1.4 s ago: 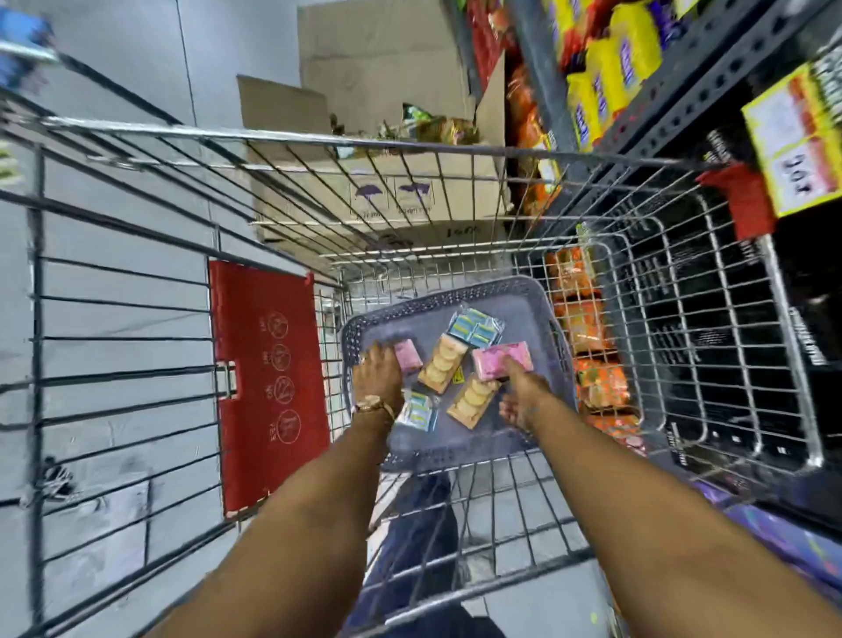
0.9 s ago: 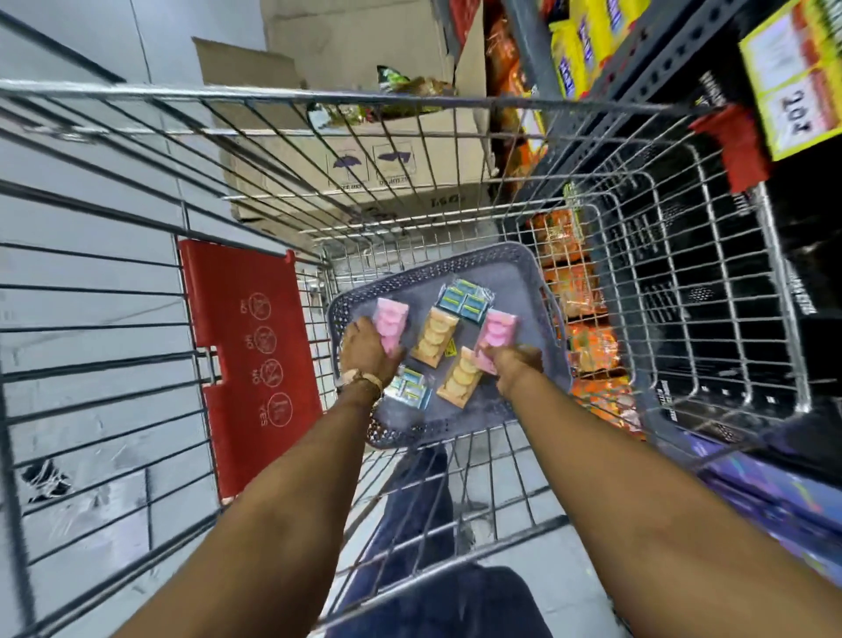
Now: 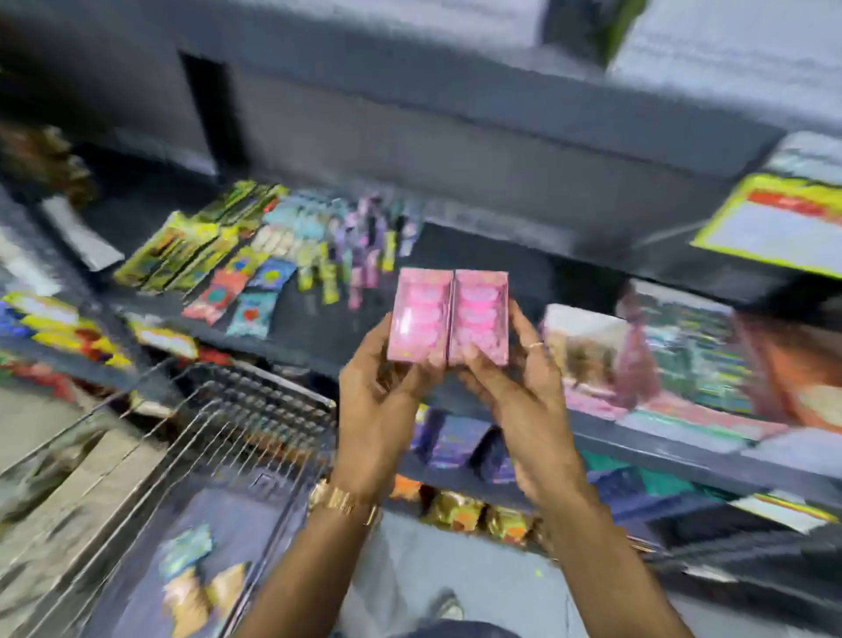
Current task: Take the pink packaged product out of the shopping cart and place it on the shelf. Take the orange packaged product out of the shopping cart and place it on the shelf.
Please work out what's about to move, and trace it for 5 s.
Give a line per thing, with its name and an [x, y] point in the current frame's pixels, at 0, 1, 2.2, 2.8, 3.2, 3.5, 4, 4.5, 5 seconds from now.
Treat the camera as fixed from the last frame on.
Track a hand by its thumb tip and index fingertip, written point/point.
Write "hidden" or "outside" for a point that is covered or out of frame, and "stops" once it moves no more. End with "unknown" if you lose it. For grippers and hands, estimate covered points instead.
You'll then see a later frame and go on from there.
pink packaged product: [421, 316] [620, 352] hidden hidden hidden hidden [532, 349] hidden hidden
pink packaged product: [480, 317] [617, 363] hidden hidden hidden hidden [574, 358] hidden hidden
orange packaged product: [187, 602] hidden hidden [192, 593] [196, 595] [160, 536] [343, 366] [558, 340] [566, 338]
orange packaged product: [226, 591] [226, 591] [226, 591] [234, 585] [216, 567] [178, 506] [386, 362] [624, 354] [626, 345]
left hand: [436, 358]/[421, 318] [570, 373]/[570, 343] [163, 567]/[134, 564] [204, 598]/[175, 620] [201, 593]/[173, 618] [164, 538]/[142, 545] [352, 398]/[327, 362] [581, 373]/[564, 340] [559, 359]/[566, 316]
right hand: [467, 349]/[488, 297] [638, 390]/[623, 383] [188, 529]/[197, 497] [237, 580]/[251, 576] [198, 598]/[220, 583] [184, 521]/[183, 506] [377, 385]/[373, 363] [596, 369]/[593, 348] [610, 366]/[607, 371]

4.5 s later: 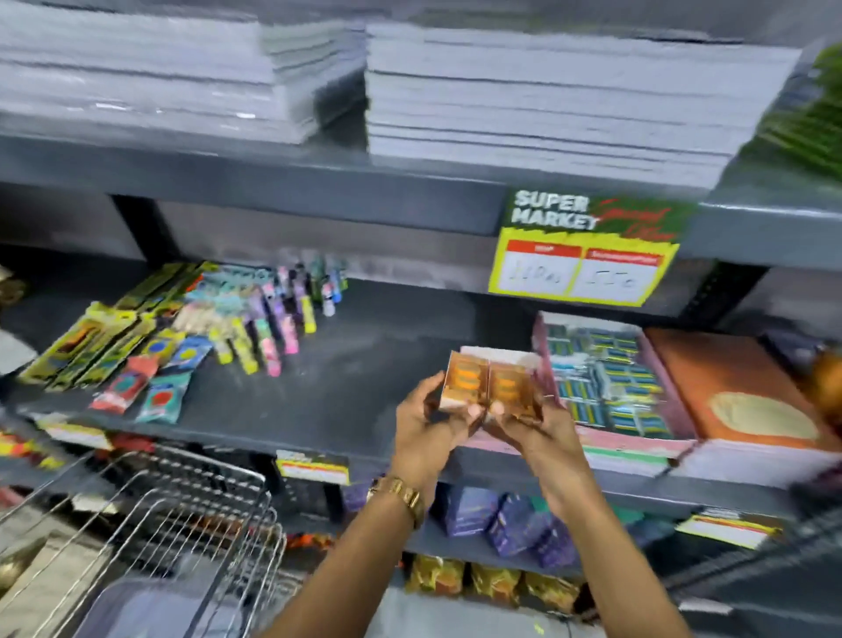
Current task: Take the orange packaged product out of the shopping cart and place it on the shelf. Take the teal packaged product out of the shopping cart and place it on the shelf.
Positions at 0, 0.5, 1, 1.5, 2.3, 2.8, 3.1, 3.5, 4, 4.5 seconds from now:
orange packaged product: [464, 383] [482, 379] stops
orange packaged product: [512, 392] [526, 380] stops
teal striped packet: hidden hidden hidden hidden outside outside outside [104, 487] [432, 357] [602, 391]
teal striped packet: outside outside outside outside outside outside [119, 591] [222, 433] [504, 360] [653, 418]
left hand: [479, 416]/[464, 383] [469, 402]/[472, 358] [437, 411]/[421, 343] [130, 584]/[47, 545] outside outside outside [121, 499]/[101, 502] [440, 367]/[432, 343] [615, 413]/[596, 362]
right hand: [493, 409]/[492, 388] [520, 403]/[522, 406] [457, 392]/[480, 361] [117, 554]/[126, 526] outside outside [112, 600]/[104, 585] [225, 436]/[221, 431] [518, 373]/[539, 351] [657, 416]/[673, 415]

